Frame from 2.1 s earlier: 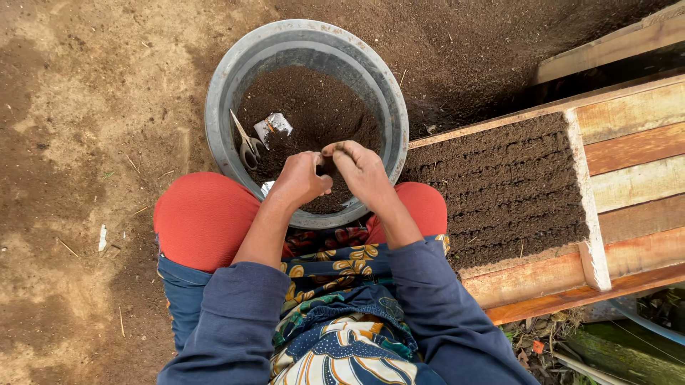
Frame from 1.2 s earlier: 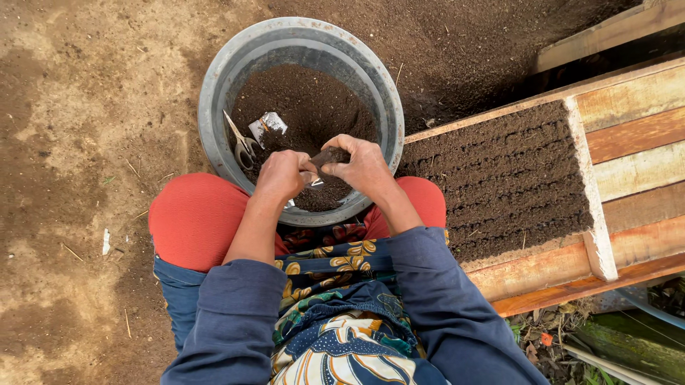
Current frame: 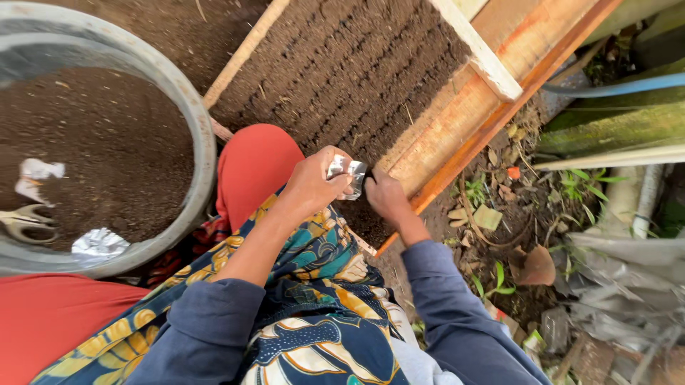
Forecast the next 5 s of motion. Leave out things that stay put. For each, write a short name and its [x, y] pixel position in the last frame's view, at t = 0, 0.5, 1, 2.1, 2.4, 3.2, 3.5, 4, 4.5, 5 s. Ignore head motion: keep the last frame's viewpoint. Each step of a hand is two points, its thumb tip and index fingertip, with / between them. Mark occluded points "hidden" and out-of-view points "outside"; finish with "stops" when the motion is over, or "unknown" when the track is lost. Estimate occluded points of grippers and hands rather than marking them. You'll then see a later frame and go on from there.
small clear plastic seedling bag: [346, 176] [247, 175] [100, 209] [104, 193] [100, 188] [115, 183] [192, 156] [393, 184] [380, 179] hidden
left hand: [350, 182]/[352, 170] [236, 162]/[236, 153] [99, 199]/[117, 202] [107, 197]/[118, 189] [116, 194]/[110, 175] [117, 202]/[112, 181] [177, 183]/[175, 169] [370, 208]/[373, 189] [336, 175]/[342, 165] [114, 220]/[108, 218]
right hand: [368, 181]/[372, 182] [235, 155]/[241, 141] [102, 229]/[103, 217] [83, 130]/[79, 142] [59, 154]/[59, 166] [113, 201]/[88, 180] [191, 174]/[178, 149] [394, 195]/[393, 180] [371, 181]/[381, 181] [221, 151]/[210, 147]

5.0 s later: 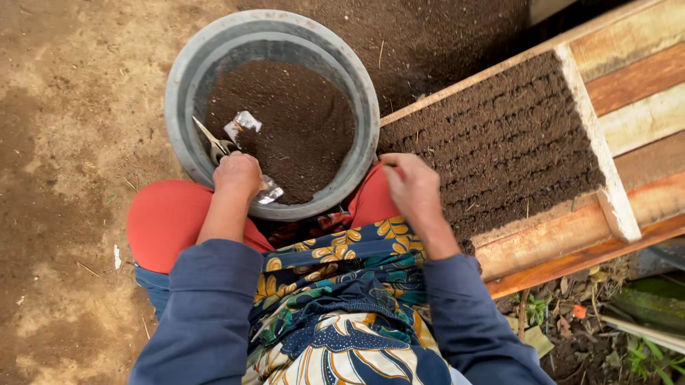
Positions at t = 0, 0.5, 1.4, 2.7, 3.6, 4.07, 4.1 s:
small clear plastic seedling bag: [265, 189] [278, 173] [278, 171] [291, 154] [286, 144] [299, 153] [304, 152]
left hand: [256, 178]/[252, 175] [274, 169]/[268, 169] [268, 148]/[272, 153] [283, 158]/[287, 149] [294, 151]/[291, 136] [291, 168]/[293, 157] [291, 169]/[294, 157]
right hand: [384, 168]/[381, 162] [281, 157]/[279, 159] [281, 157]/[290, 161] [295, 90]/[287, 97] [290, 161]/[272, 118] [296, 160]/[288, 142] [300, 158]/[293, 142]

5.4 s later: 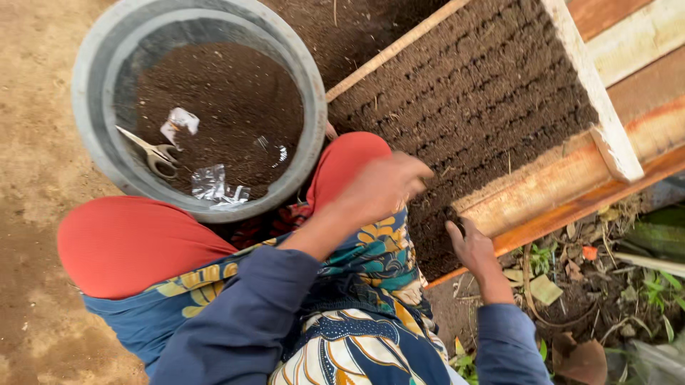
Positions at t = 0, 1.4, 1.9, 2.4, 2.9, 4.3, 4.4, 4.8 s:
small clear plastic seedling bag: hidden [215, 155] [213, 161] [248, 154] [238, 145] [248, 144] [270, 149] [447, 165]
left hand: [425, 174]/[428, 159] [217, 157]/[217, 175] [196, 144]/[208, 149] [242, 156]/[245, 149] [247, 153]/[243, 139] [258, 164]/[261, 142] [285, 173]/[284, 150] [405, 175]/[407, 155]
right hand: [448, 227]/[460, 224] [207, 170]/[222, 160] [239, 156]/[243, 140] [231, 83]/[223, 88] [230, 129]/[219, 133] [236, 167]/[222, 127] [272, 162]/[263, 143] [448, 173]/[453, 155]

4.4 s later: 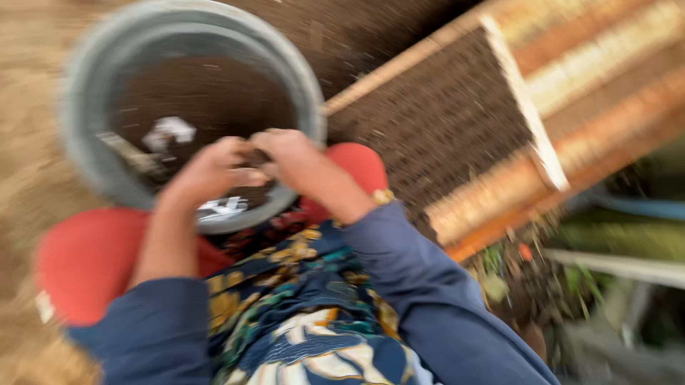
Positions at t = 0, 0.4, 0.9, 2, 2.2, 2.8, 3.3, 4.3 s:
small clear plastic seedling bag: [258, 158] [419, 165] [415, 206] hidden hidden hidden hidden hidden
small clear plastic seedling bag: hidden [195, 190] [195, 190] [213, 166] [212, 160] [173, 173] [205, 162] [198, 148]
left hand: [272, 181]/[268, 159] [384, 176]/[384, 158] [422, 217]/[419, 214] [210, 155]/[209, 159] [196, 148]/[209, 158] [163, 171]/[178, 171] [206, 166]/[210, 154] [192, 146]/[192, 124]
right hand: [262, 170]/[253, 152] [420, 172]/[423, 156] [417, 210]/[417, 209] [208, 151]/[212, 140] [208, 142]/[212, 140] [179, 160]/[179, 128] [206, 98]/[201, 100] [210, 170]/[189, 128]

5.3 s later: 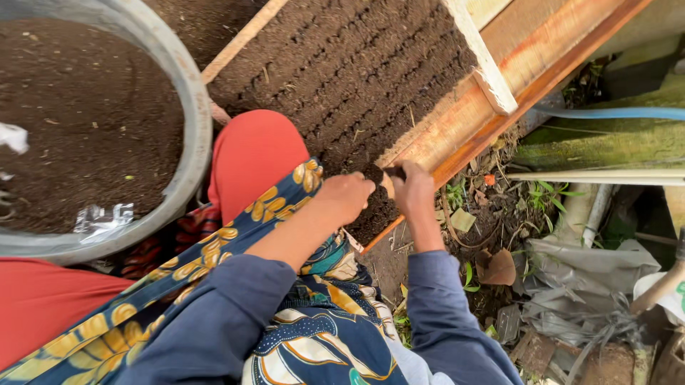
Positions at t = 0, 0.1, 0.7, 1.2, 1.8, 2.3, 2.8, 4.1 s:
small clear plastic seedling bag: [393, 172] [390, 180] [378, 161] hidden hidden hidden hidden hidden
small clear plastic seedling bag: [104, 221] [104, 221] [104, 221] [92, 182] [34, 182] [26, 191] [59, 170] [59, 154]
left hand: [366, 202]/[369, 189] [367, 212]/[372, 199] [177, 137]/[178, 144] [93, 172]/[86, 165] [10, 153]/[9, 130] [19, 182]/[43, 181] [68, 168]/[83, 153] [84, 174]/[69, 140]
right hand: [390, 180]/[393, 167] [385, 187]/[387, 178] [375, 159]/[377, 147] [105, 152]/[116, 131] [66, 170]/[93, 161] [80, 221]/[41, 145] [42, 75]/[40, 92] [111, 150]/[84, 140]

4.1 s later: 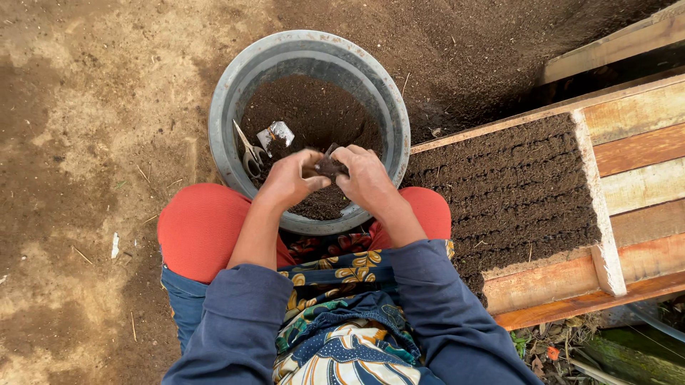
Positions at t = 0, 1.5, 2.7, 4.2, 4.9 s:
small clear plastic seedling bag: [329, 165] [474, 205] [478, 291] hidden hidden
white folded bundle of plastic bags: [275, 135] [275, 135] [275, 135] [312, 160] [309, 177]
left hand: [322, 180]/[324, 157] [341, 181]/[341, 158] [358, 178]/[360, 169] [308, 170]/[306, 153] [318, 183]/[302, 161]
right hand: [341, 174]/[332, 161] [462, 207]/[467, 194] [465, 291]/[476, 289] [313, 161]/[316, 144] [322, 170]/[320, 160]

